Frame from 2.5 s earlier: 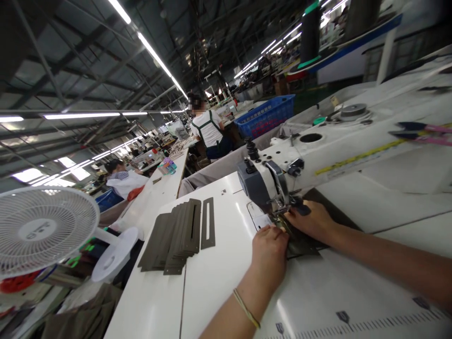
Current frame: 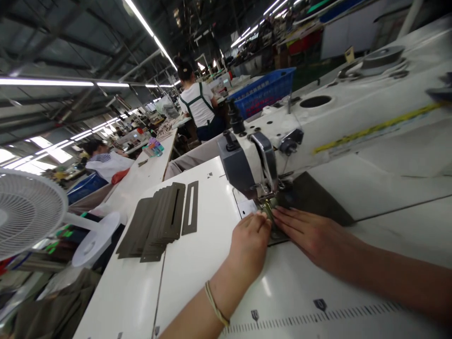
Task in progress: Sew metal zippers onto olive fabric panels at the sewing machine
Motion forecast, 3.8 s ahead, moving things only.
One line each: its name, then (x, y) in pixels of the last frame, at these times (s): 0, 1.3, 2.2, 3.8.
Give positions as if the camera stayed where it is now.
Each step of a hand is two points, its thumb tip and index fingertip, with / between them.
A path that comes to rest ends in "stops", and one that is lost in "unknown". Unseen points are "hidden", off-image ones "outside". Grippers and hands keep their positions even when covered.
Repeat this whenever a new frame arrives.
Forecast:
olive fabric panel with metal zipper: (307, 203) (298, 197) (291, 199) (337, 229)
left hand: (269, 225)/(274, 224) (265, 220)/(268, 220) (261, 213)/(262, 216) (316, 268)/(305, 234)
right hand: (295, 229)/(271, 223) (291, 214)/(269, 213) (282, 208)/(269, 212) (354, 272)/(321, 261)

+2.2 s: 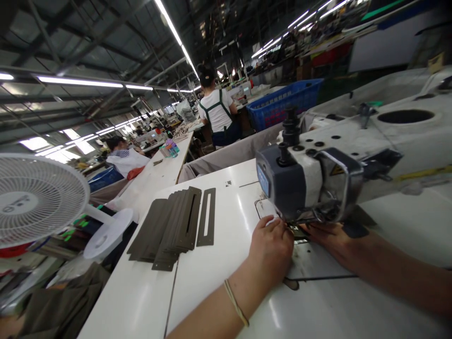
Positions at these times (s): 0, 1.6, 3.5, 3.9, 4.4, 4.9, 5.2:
olive fabric panel with metal zipper: (332, 224) (409, 276) (398, 275) (395, 271) (392, 275) (385, 267) (383, 265)
left hand: (291, 234)/(291, 237) (376, 323)/(358, 273) (297, 251)/(299, 242) (293, 244)/(299, 241) (294, 243)/(299, 240) (289, 236)/(297, 239) (289, 234)/(294, 239)
right hand: (319, 232)/(300, 234) outside/(381, 314) unknown

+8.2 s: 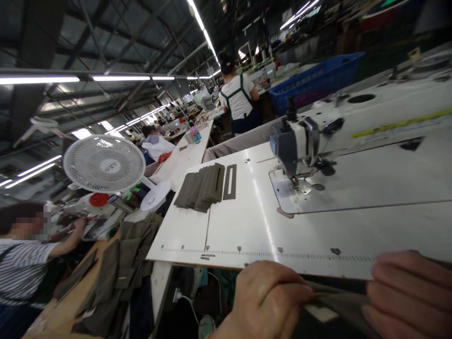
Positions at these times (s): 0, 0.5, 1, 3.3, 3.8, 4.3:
olive fabric panel with metal zipper: (335, 311) (332, 298) (304, 288) (293, 307) (294, 306) (290, 294)
left hand: (290, 290)/(314, 289) (273, 295)/(283, 309) (268, 285)/(283, 298) (257, 308)/(266, 321) (253, 305)/(262, 318) (261, 293)/(260, 279)

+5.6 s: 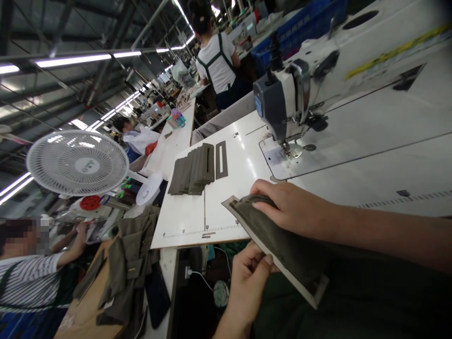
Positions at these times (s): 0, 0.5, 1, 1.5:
olive fabric panel with metal zipper: (290, 250) (293, 247) (277, 219) (284, 213)
left hand: (276, 255)/(282, 249) (278, 255)/(281, 245) (267, 246)/(268, 235) (274, 244)/(272, 233)
right hand: (259, 202)/(254, 201) (258, 200)/(254, 198) (310, 253)/(295, 262) (295, 252)/(297, 263)

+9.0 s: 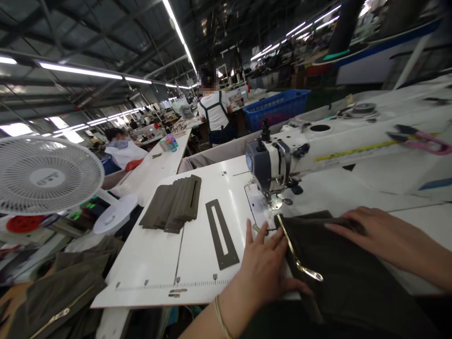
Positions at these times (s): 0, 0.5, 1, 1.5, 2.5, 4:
olive fabric panel with metal zipper: (339, 268) (344, 253) (340, 253) (336, 242) (330, 253) (335, 251)
slotted olive zipper facing strip: (221, 233) (221, 233) (221, 233) (221, 233) (219, 236) (259, 250)
left hand: (319, 293)/(295, 231) (326, 282)/(288, 220) (327, 284)/(287, 218) unknown
right hand: (326, 222)/(337, 223) (327, 199)/(331, 200) (365, 235)/(348, 218) (330, 293)/(313, 264) (294, 246)/(281, 224) (297, 236)/(282, 217)

